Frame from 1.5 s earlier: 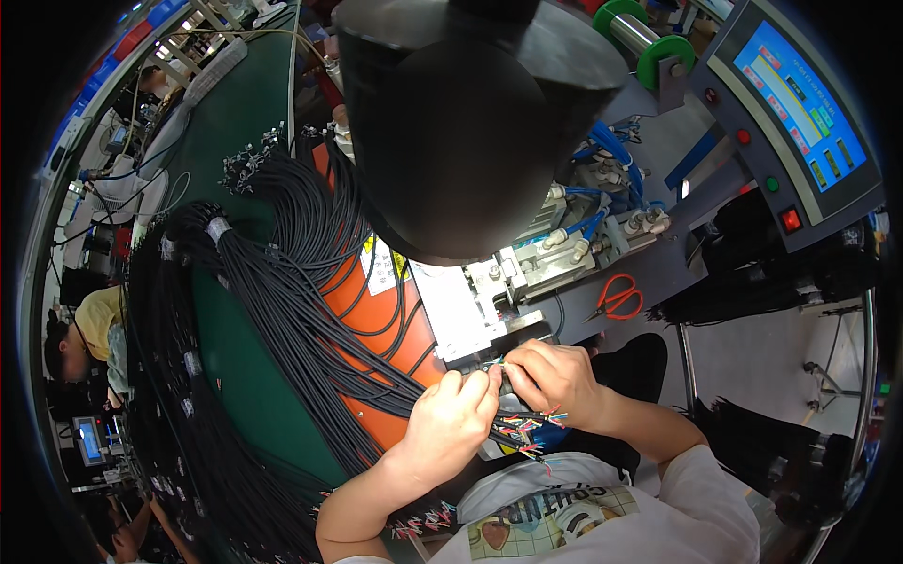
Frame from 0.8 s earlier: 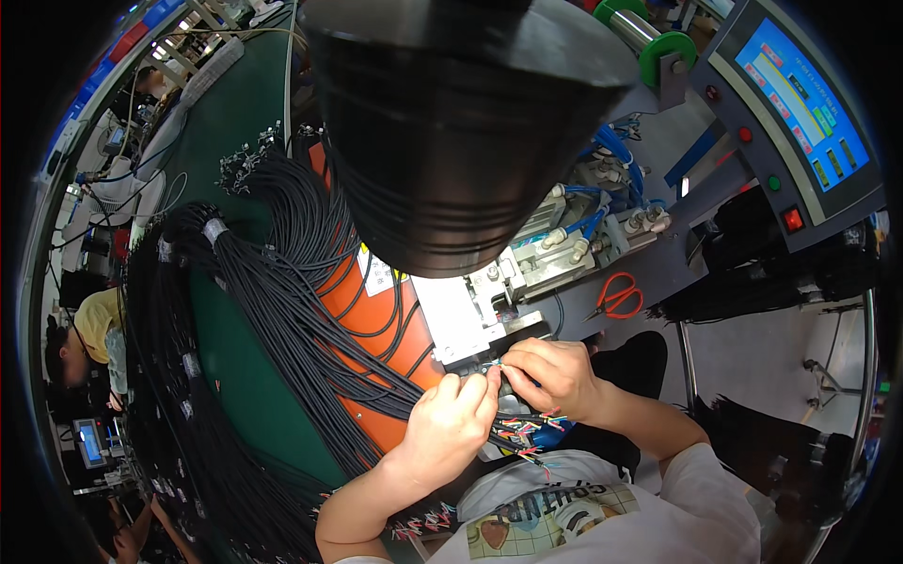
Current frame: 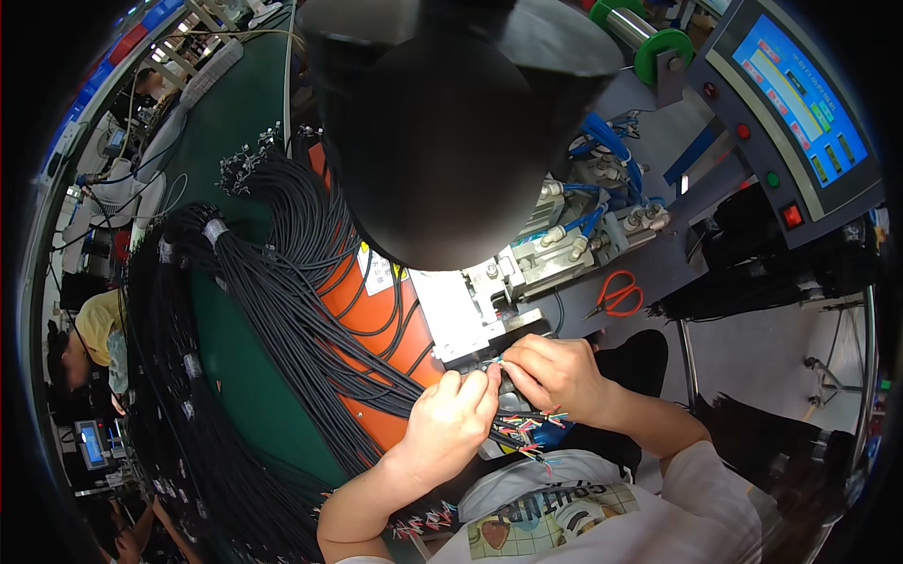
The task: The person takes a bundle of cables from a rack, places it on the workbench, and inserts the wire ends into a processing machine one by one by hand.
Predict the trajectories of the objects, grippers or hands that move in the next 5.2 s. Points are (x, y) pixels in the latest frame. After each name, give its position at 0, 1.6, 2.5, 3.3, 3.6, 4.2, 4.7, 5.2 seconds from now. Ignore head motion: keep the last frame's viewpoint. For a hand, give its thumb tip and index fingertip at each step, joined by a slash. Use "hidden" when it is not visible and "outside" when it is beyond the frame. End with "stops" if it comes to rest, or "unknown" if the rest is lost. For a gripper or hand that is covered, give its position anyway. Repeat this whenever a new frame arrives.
left hand: (482, 410)/(495, 368) (478, 408)/(494, 363) (480, 406)/(494, 363) (480, 406)/(495, 362) (480, 406)/(495, 363) (477, 405)/(494, 363) (437, 407)/(451, 379) (483, 410)/(472, 399)
right hand: (511, 369)/(512, 361) (513, 364)/(509, 353) (512, 366)/(509, 354) (510, 366)/(512, 359) (511, 366)/(511, 354) (512, 359)/(510, 352) (508, 366)/(511, 360) (504, 392)/(492, 381)

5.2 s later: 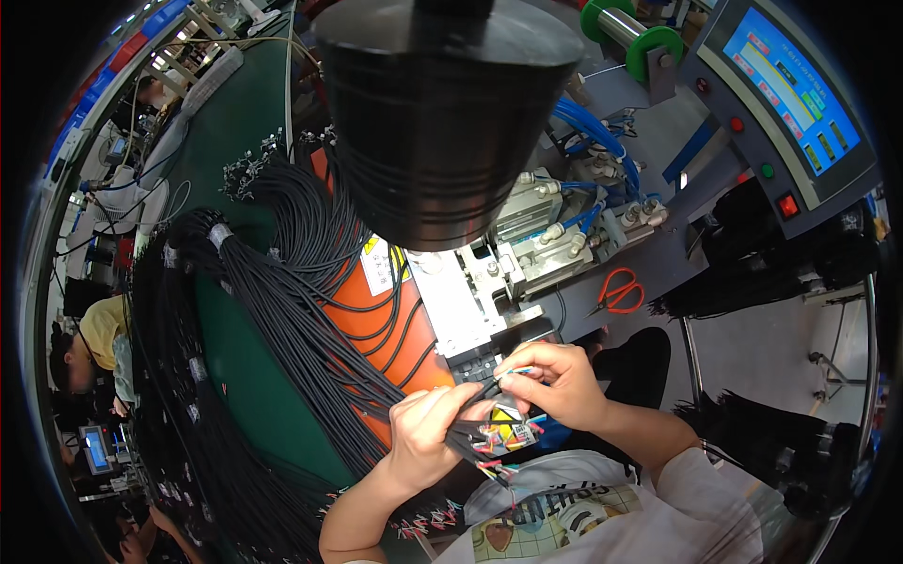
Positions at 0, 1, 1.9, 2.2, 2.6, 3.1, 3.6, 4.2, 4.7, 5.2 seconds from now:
left hand: (487, 408)/(475, 397) (492, 408)/(484, 396) (481, 423)/(502, 366) (476, 427)/(499, 363) (478, 403)/(493, 367) (460, 393)/(457, 372) (488, 418)/(479, 390) (491, 408)/(490, 396) (499, 409)/(485, 406) (483, 406)/(492, 362)
right hand: (507, 390)/(496, 379) (507, 375)/(493, 381) (512, 368)/(514, 357) (513, 373)/(519, 364) (512, 359)/(514, 353) (518, 396)/(502, 382) (515, 379)/(492, 361) (506, 386)/(505, 388) (505, 386)/(502, 375) (516, 373)/(524, 369)

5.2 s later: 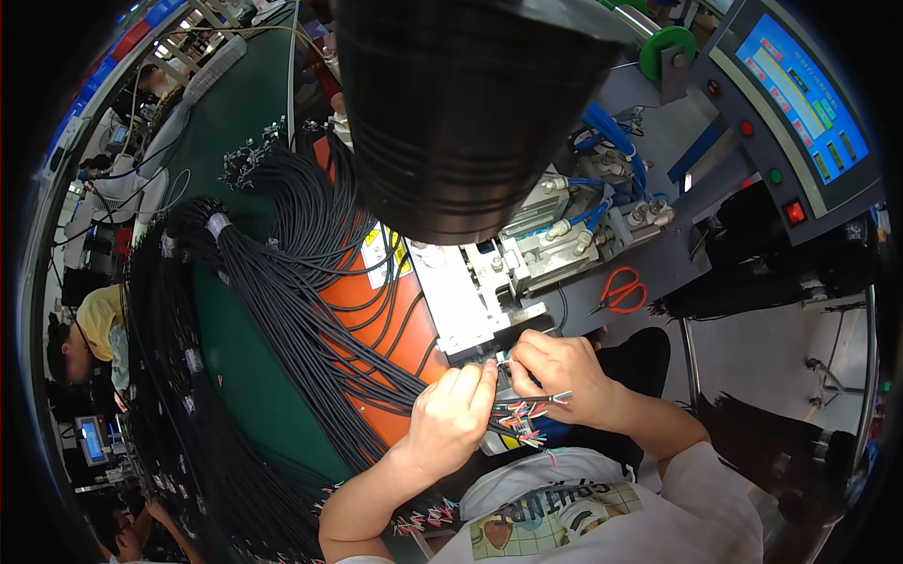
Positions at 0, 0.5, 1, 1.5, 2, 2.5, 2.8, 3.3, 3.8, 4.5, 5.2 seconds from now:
left hand: (483, 402)/(493, 358) (485, 414)/(502, 365) (490, 396)/(500, 361) (490, 395)/(500, 360) (460, 402)/(475, 370) (494, 407)/(493, 380) (485, 409)/(494, 374) (491, 405)/(485, 393) (489, 400)/(489, 393) (476, 408)/(493, 362) (484, 396)/(497, 358)
right hand: (516, 370)/(525, 366) (515, 363)/(519, 356) (516, 359)/(513, 346) (517, 353)/(516, 342) (514, 355)/(517, 348) (509, 385)/(501, 367) (511, 375)/(508, 361) (513, 382)/(499, 359) (512, 376)/(496, 368) (514, 361)/(518, 357) (512, 359)/(512, 349)

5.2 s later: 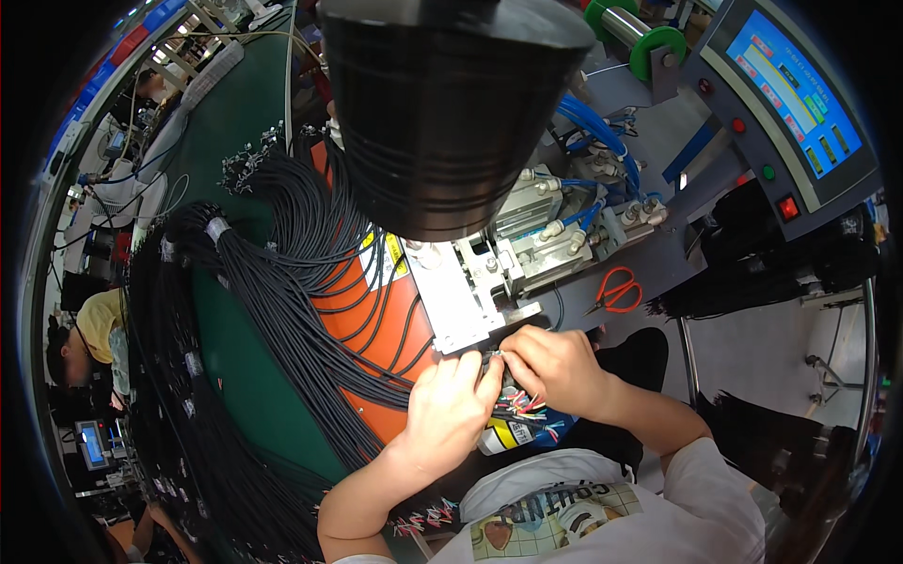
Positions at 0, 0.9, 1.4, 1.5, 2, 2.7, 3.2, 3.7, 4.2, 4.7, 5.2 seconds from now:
left hand: (483, 396)/(495, 358) (467, 412)/(476, 387) (479, 399)/(481, 369) (477, 404)/(484, 369) (497, 407)/(492, 387) (492, 402)/(489, 379) (479, 401)/(486, 362) (476, 412)/(487, 365) (487, 398)/(499, 359) (482, 400)/(496, 358) (453, 402)/(470, 371)
right hand: (510, 359)/(511, 349) (510, 394)/(496, 372) (503, 376)/(497, 352) (505, 375)/(498, 353) (502, 381)/(495, 363) (512, 376)/(499, 369) (508, 364)/(516, 361) (511, 364)/(517, 358) (514, 362)/(514, 352) (516, 351)/(514, 340) (504, 355)/(511, 356)

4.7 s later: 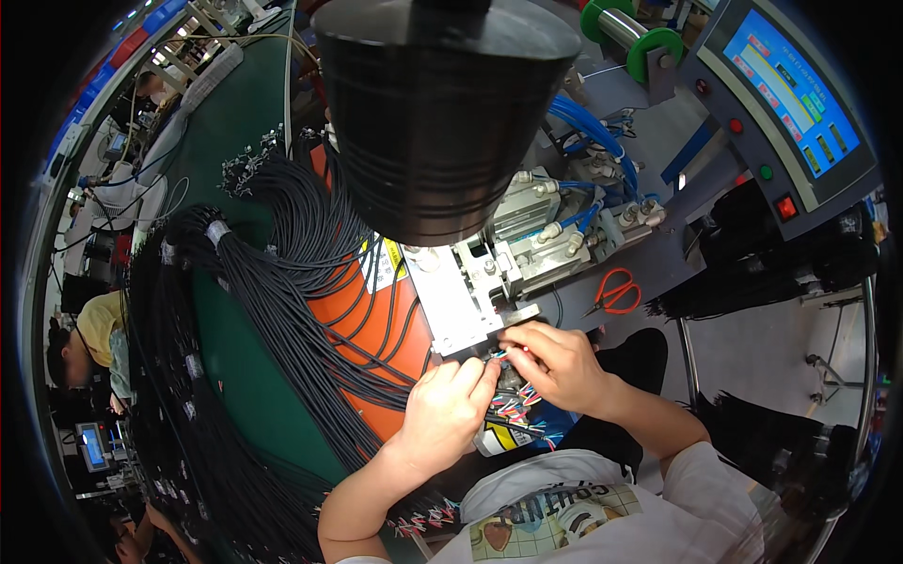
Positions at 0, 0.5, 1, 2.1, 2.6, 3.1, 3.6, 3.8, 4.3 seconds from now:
left hand: (479, 402)/(494, 359) (451, 404)/(467, 373) (477, 404)/(481, 377) (489, 401)/(498, 369) (495, 396)/(491, 379) (484, 408)/(486, 387) (497, 395)/(490, 389) (498, 404)/(490, 393) (473, 407)/(481, 363)
right hand: (513, 352)/(512, 341) (502, 357)/(508, 357) (509, 387)/(498, 364) (509, 378)/(510, 364) (519, 364)/(499, 363) (509, 380)/(493, 362) (511, 374)/(497, 372) (514, 382)/(501, 378) (505, 366)/(512, 361)

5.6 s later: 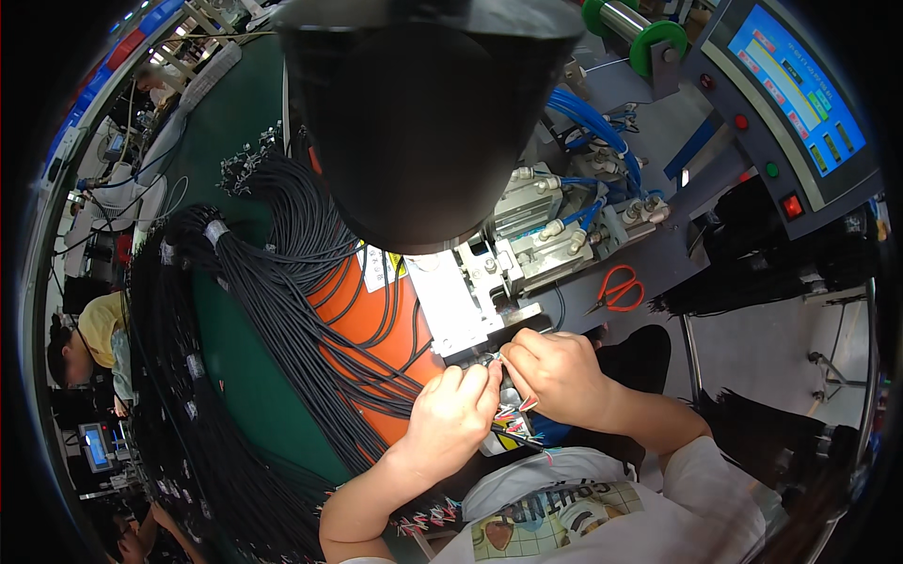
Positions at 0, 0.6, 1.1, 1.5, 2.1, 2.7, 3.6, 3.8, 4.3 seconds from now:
left hand: (485, 403)/(499, 363) (487, 397)/(497, 359) (475, 403)/(491, 362) (481, 405)/(494, 363) (480, 408)/(495, 362) (483, 408)/(496, 363) (454, 386)/(448, 366) (464, 397)/(458, 379) (489, 388)/(477, 394)
right hand: (510, 368)/(509, 355) (517, 354)/(520, 348) (508, 356)/(511, 348) (509, 355)/(512, 349) (507, 353)/(508, 344) (505, 355)/(510, 351) (499, 399)/(487, 376) (492, 376)/(489, 369) (500, 401)/(486, 365)

